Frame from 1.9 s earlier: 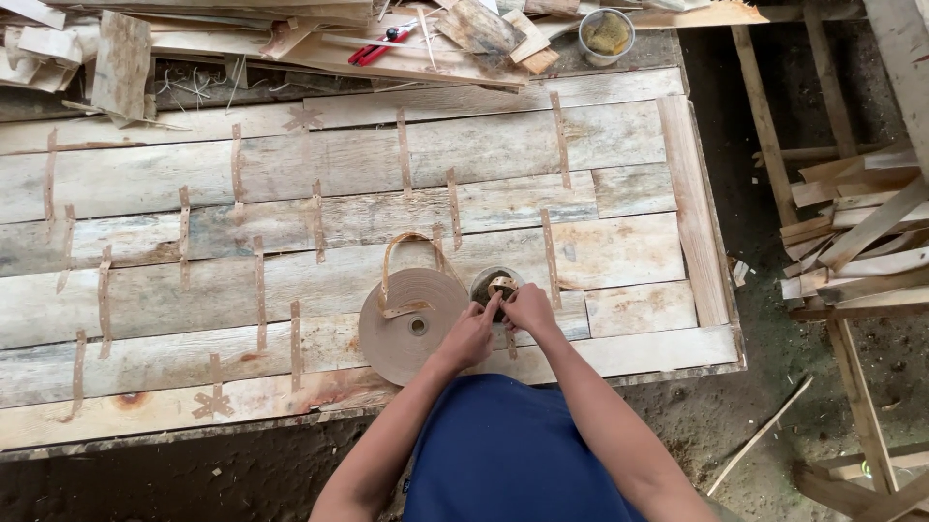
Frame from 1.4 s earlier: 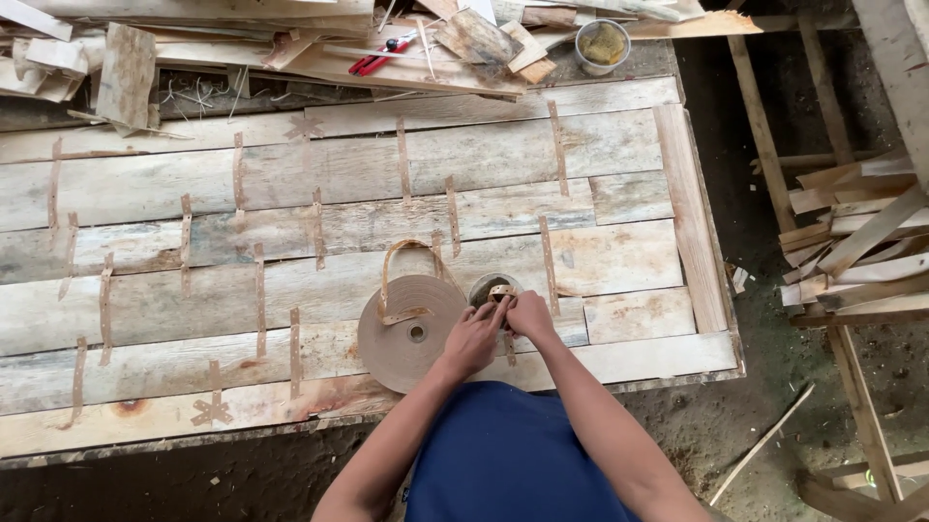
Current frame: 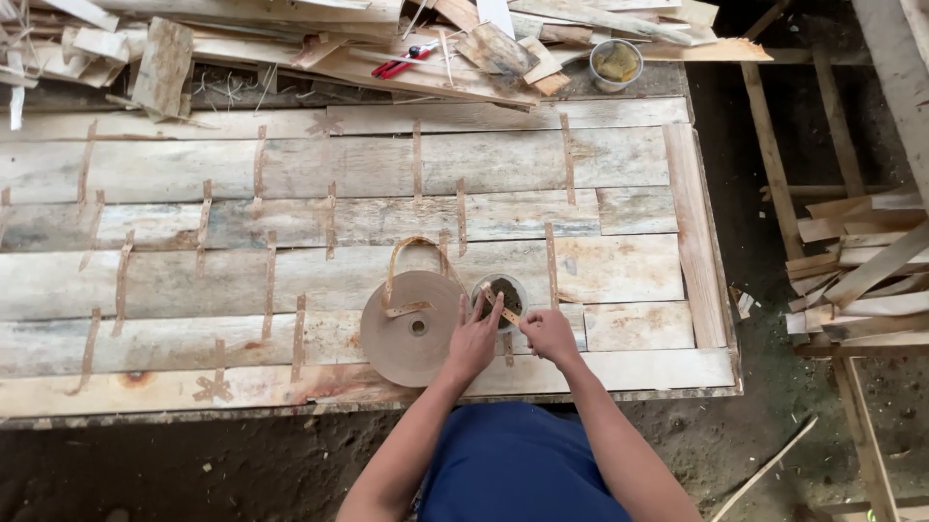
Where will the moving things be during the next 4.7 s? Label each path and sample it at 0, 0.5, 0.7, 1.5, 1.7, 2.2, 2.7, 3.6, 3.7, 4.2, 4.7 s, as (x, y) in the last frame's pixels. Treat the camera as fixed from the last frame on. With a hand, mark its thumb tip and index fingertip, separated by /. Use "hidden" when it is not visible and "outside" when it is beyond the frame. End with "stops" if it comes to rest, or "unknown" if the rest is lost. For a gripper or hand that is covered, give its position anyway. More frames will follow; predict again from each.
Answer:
strip of brown perforated paper tape: (507, 313) (521, 320) (524, 324) (540, 319) (570, 319) (627, 279) (637, 242) (636, 205) (635, 202) (630, 194) (609, 205)
left hand: (487, 337)/(500, 296) (494, 339)/(508, 294) (495, 339)/(508, 295) (501, 346)/(505, 295) (512, 354)/(517, 298) (619, 285)/(624, 266) (626, 248)/(612, 223) (614, 235)/(595, 219) (617, 236)/(596, 219) (618, 234)/(597, 221) (613, 241)/(593, 231)
right hand: (523, 325)/(521, 331) (539, 331)/(539, 336) (545, 332)/(544, 336) (573, 328)/(570, 332) (599, 311)/(597, 318) (649, 286)/(649, 287) (663, 236)/(653, 228) (671, 178)/(673, 162) (672, 172)/(674, 158) (652, 153)/(654, 140) (610, 167)/(606, 156)

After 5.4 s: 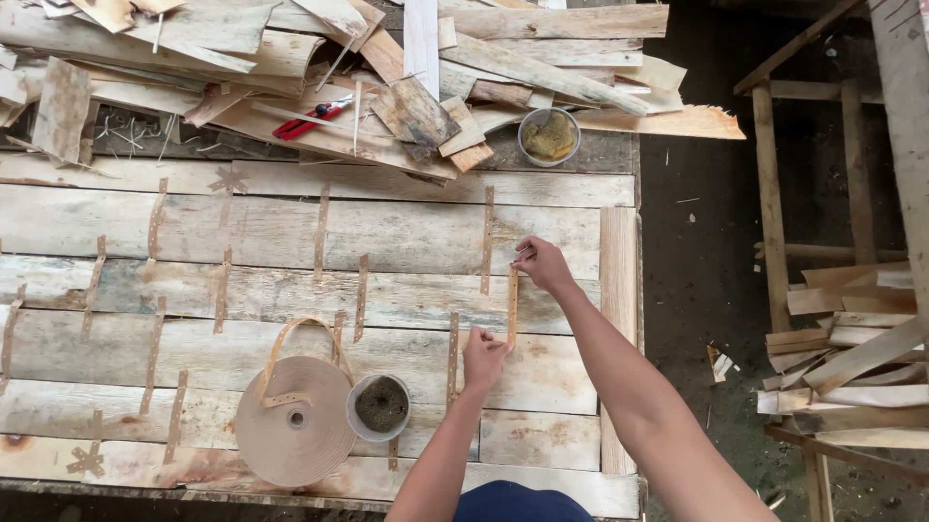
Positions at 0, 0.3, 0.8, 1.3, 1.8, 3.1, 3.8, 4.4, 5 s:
left hand: (510, 345)/(493, 339) (509, 343)/(492, 337) (508, 344)/(493, 337) (508, 346)/(493, 338) (505, 347)/(492, 338) (439, 434)/(437, 434) (406, 439)/(448, 425) (403, 478)/(401, 475) (266, 399)/(240, 369)
right hand: (515, 270)/(515, 252) (515, 268)/(516, 252) (513, 270)/(517, 254) (509, 269)/(520, 257) (508, 276)/(526, 277) (506, 341)/(520, 345) (436, 424)/(431, 415) (378, 444)/(388, 450) (456, 440)/(465, 423)

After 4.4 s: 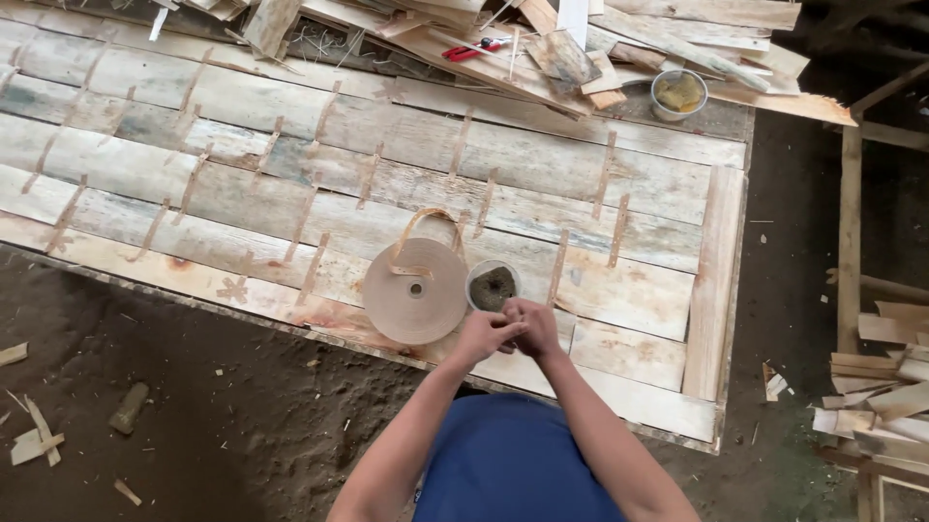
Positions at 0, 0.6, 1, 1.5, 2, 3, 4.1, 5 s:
strip of brown perforated paper tape: hidden hidden hidden hidden hidden hidden (522, 295) (440, 280)
large roll of brown paper tape: (415, 289) (415, 289) (409, 287) (399, 287) (395, 287) (398, 286) stops
left hand: (527, 329)/(521, 331) (406, 258)/(391, 228) (396, 256)/(405, 225) (380, 273)/(393, 247) (368, 256)/(352, 227) (464, 302)/(470, 291) (453, 298)/(452, 263) (399, 274)/(396, 238)
right hand: (503, 304)/(505, 317) (571, 314)/(579, 304) (510, 273)/(515, 265) (389, 284)/(394, 282) (428, 253)/(415, 255) (494, 247)/(484, 275) (602, 273)/(628, 267) (486, 289)/(482, 283)

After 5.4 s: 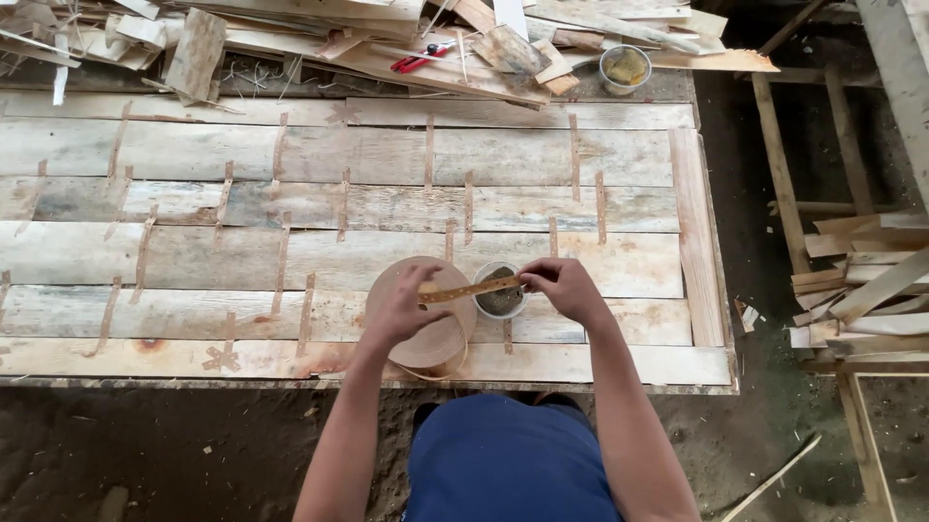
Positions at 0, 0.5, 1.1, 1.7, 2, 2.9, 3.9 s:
strip of brown perforated paper tape: (472, 289) (509, 288) (521, 277) (498, 297) (491, 298) (509, 291) (562, 275)
left hand: (451, 318)/(444, 271) (488, 312)/(488, 268) (468, 300)/(473, 260) (481, 303)/(485, 260) (480, 303)/(484, 261) (415, 289)/(417, 252) (490, 311)/(488, 315)
right hand: (522, 278)/(517, 274) (538, 272)/(536, 261) (567, 260)/(568, 252) (498, 296)/(493, 288) (489, 303)/(488, 296) (500, 268)/(510, 237) (567, 283)/(572, 280)

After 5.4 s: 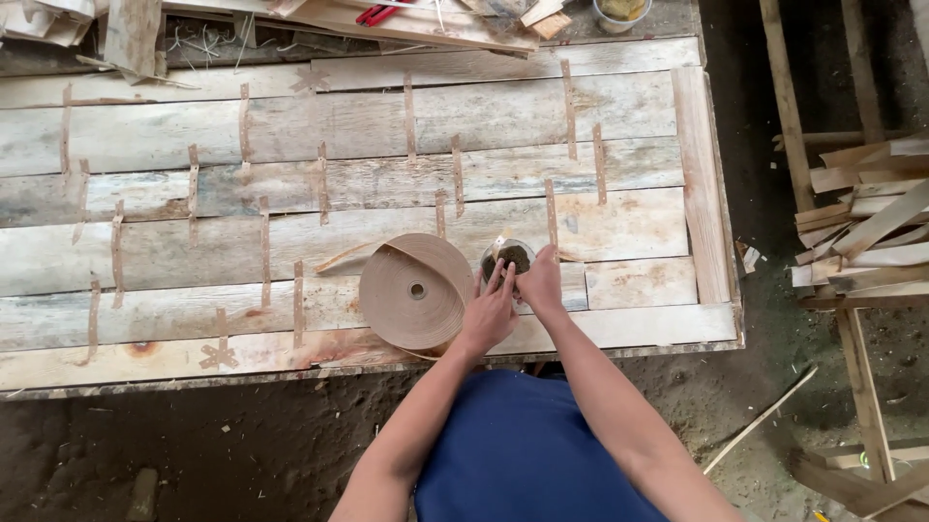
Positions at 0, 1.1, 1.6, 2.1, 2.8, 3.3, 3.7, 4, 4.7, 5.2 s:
strip of brown perforated paper tape: (499, 248) (550, 283) (632, 284) (661, 286) (658, 266) (633, 268) (621, 272) (623, 268) (593, 282) (592, 284)
left hand: (510, 312)/(512, 265) (515, 309)/(510, 260) (576, 287)/(587, 261) (647, 293)/(656, 271) (653, 271)/(628, 250) (619, 283)/(597, 265) (596, 291)/(576, 276) (596, 297)/(581, 280) (599, 327)/(580, 328) (597, 327)/(582, 326)
right hand: (517, 271)/(536, 261) (593, 294)/(619, 274) (668, 296)/(669, 277) (681, 302)/(674, 285) (678, 274)/(684, 251) (674, 264)/(676, 244) (669, 266)/(669, 247) (664, 252)/(666, 234) (592, 247)/(589, 231) (588, 247)/(585, 233)

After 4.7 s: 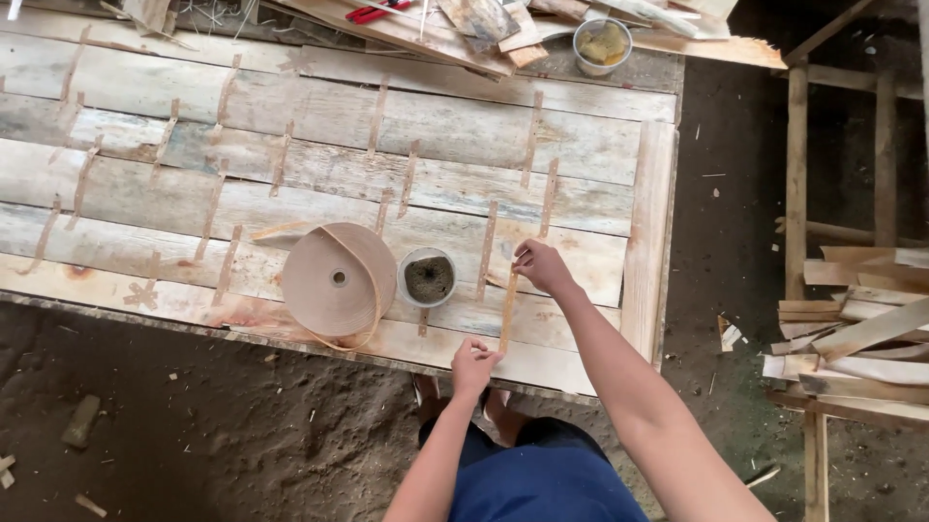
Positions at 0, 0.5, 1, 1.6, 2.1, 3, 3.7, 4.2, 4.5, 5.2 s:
left hand: (504, 355)/(486, 352) (504, 356)/(490, 351) (506, 355)/(493, 350) (506, 355)/(495, 349) (506, 359)/(499, 348) (501, 354)/(500, 353) (494, 356)/(492, 359) (491, 371)/(510, 341) stops
right hand: (515, 274)/(515, 258) (515, 275)/(516, 260) (517, 272)/(516, 259) (516, 271)/(520, 252) (515, 265)/(523, 259) (507, 290)/(524, 298) (502, 334)/(519, 338) (520, 348)/(510, 334) (507, 344)/(504, 318) (500, 294)/(512, 263)

